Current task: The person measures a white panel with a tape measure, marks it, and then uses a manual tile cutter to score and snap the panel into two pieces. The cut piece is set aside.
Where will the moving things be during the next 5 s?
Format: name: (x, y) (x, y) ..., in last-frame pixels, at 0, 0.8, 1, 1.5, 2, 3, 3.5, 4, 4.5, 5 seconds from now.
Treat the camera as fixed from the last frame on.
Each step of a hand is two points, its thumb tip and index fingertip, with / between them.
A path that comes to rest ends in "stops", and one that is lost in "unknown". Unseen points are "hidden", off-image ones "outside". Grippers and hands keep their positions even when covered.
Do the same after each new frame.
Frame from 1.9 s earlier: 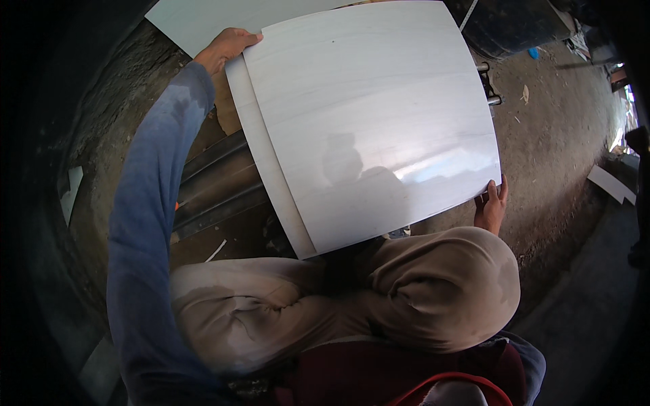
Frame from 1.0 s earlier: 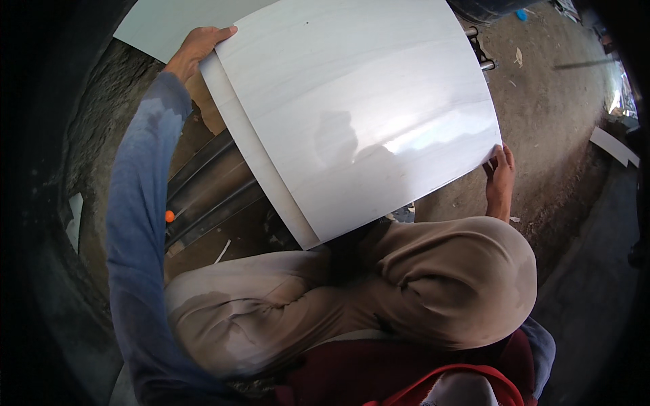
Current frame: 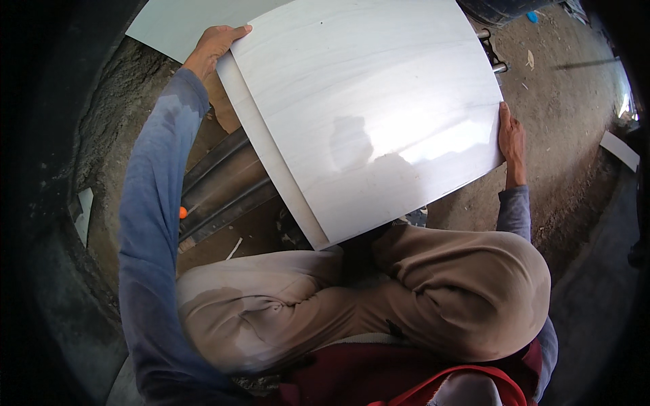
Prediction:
large white marbled tile: (368, 107) (341, 73) (257, 76) (100, 129) (121, 116) (133, 100) (116, 118) (161, 132) stops
large white marbled tile: (269, 160) (269, 160) (269, 160) (269, 160) (269, 160) (269, 160) (269, 160) (269, 160) (332, 117) (349, 113)
left hand: (250, 28)/(242, 37) outside (64, 121)/(54, 109) (97, 211)/(98, 210) (126, 188)/(125, 177) (118, 164)/(122, 163) (100, 195)/(96, 188) (203, 216)/(210, 209) (289, 219)/(287, 216) (280, 193)/(299, 187)
right hand: (504, 105)/(501, 119) (543, 100)/(530, 98) (584, 83)/(576, 61) (65, 109)/(95, 49) (94, 89)/(114, 44) (70, 90)/(84, 56) (83, 50)/(85, 39) unknown

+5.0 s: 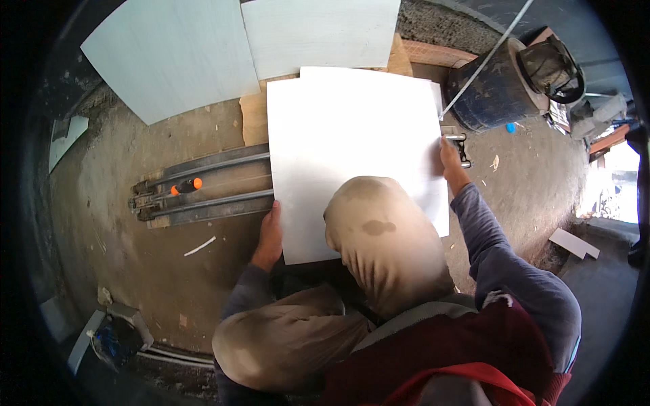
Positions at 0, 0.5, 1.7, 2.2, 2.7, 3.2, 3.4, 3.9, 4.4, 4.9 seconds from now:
large white marbled tile: (357, 157) (310, 131) (251, 283) (252, 271) (257, 265) (252, 250) (252, 241) (246, 223) (242, 217) (244, 217)
left hand: (277, 204)/(292, 207) (242, 235)/(259, 239) (277, 358)/(288, 353) (267, 347)/(275, 334) (270, 344)/(279, 332) (271, 329)/(277, 316) (268, 319)/(277, 306) (269, 296)/(279, 283) (269, 286)/(274, 271) (271, 287)/(275, 271)
right hand: (445, 135)/(439, 144) (446, 96)/(436, 96) (248, 212)/(248, 210) (261, 202)/(247, 194) (344, 226)/(343, 223) (332, 204)/(326, 205) (332, 197)/(325, 197) (332, 199)/(324, 193) (287, 122)/(284, 111) (266, 127)/(269, 122)

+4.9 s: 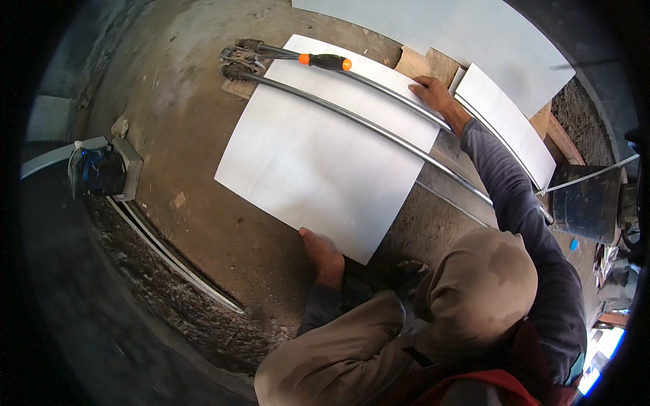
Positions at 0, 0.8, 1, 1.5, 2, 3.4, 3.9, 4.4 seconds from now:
large white marbled tile: (327, 147) (343, 143) (345, 143) (339, 145) (325, 145) (346, 137) (337, 143) (335, 142)
left hand: (300, 231)/(313, 219) (294, 228)/(308, 218) (293, 229)/(307, 218) (296, 229)/(308, 218) (301, 227)/(311, 217) (303, 235)/(304, 225) stops

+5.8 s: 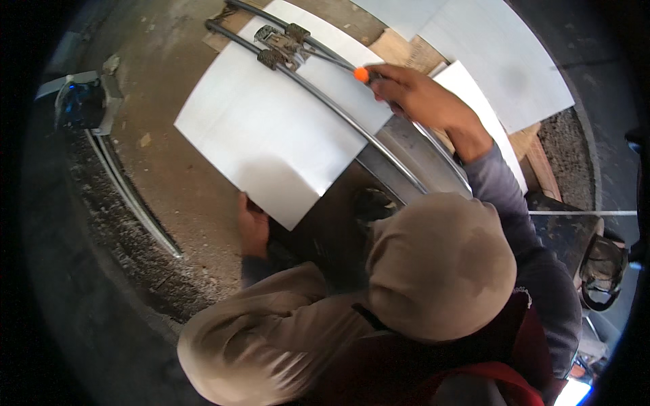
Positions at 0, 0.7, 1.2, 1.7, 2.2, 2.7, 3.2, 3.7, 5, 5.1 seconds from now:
large white marbled tile: (282, 112) (318, 107) (318, 107) (318, 107) (318, 107) (300, 115) (300, 115) (291, 109) (301, 111) (302, 112)
tile cutter slider with orange and black handle: (374, 79) (467, 180) (468, 177) (465, 178) (461, 183) stops
left hand: (243, 195)/(251, 187) (231, 178)/(227, 163) (342, 71)/(328, 68) (361, 75)/(354, 75) (237, 168)/(229, 161) (231, 175)/(238, 173) stops
right hand: (377, 86)/(369, 81) (462, 191)/(462, 177) (463, 185)/(461, 174) (458, 185)/(463, 173) (453, 189)/(456, 176) stops

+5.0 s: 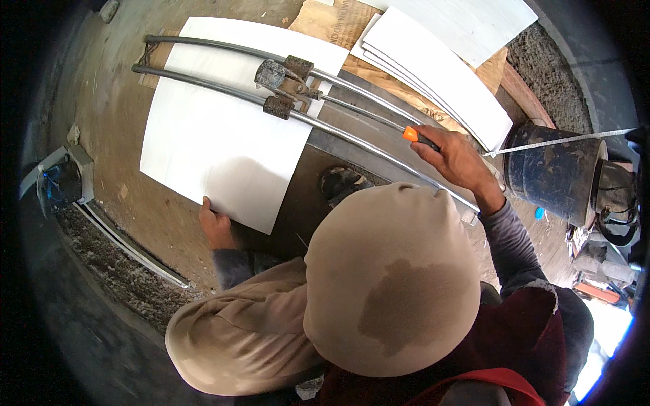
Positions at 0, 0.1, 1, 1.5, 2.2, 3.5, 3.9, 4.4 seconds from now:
large white marbled tile: (234, 120) (235, 120) (238, 116) (229, 116) (221, 111) (237, 130) (250, 147) (242, 140)
tile cutter slider with orange and black handle: (424, 140) (424, 140) (423, 140) (422, 141) (422, 141) (416, 141) (377, 116) (415, 133)
right hand: (417, 148)/(416, 130) (417, 147)/(415, 130) (417, 148)/(416, 130) (417, 148)/(414, 131) (415, 147)/(412, 130) (412, 145)/(417, 143) (411, 141)/(417, 140) (411, 139)/(416, 136)

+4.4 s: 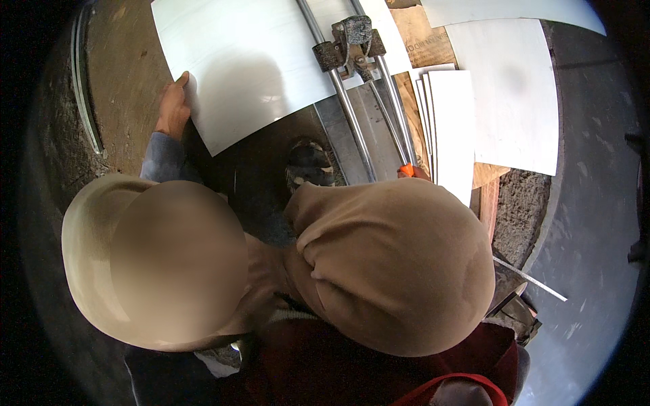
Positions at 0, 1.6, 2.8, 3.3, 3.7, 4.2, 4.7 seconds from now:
large white marbled tile: (269, 53) (273, 29) (265, 33) (261, 37) (261, 35) (262, 37) (268, 32)
tile cutter slider with orange and black handle: (407, 171) (405, 184) (406, 153) (403, 177) (403, 177) (405, 185) (384, 100)
right hand: (402, 173)/(403, 173) (415, 159)/(409, 159) (396, 143)/(404, 133) (394, 175)/(399, 173) (394, 176)/(398, 173) (396, 184)/(399, 184) (376, 97)/(384, 85)

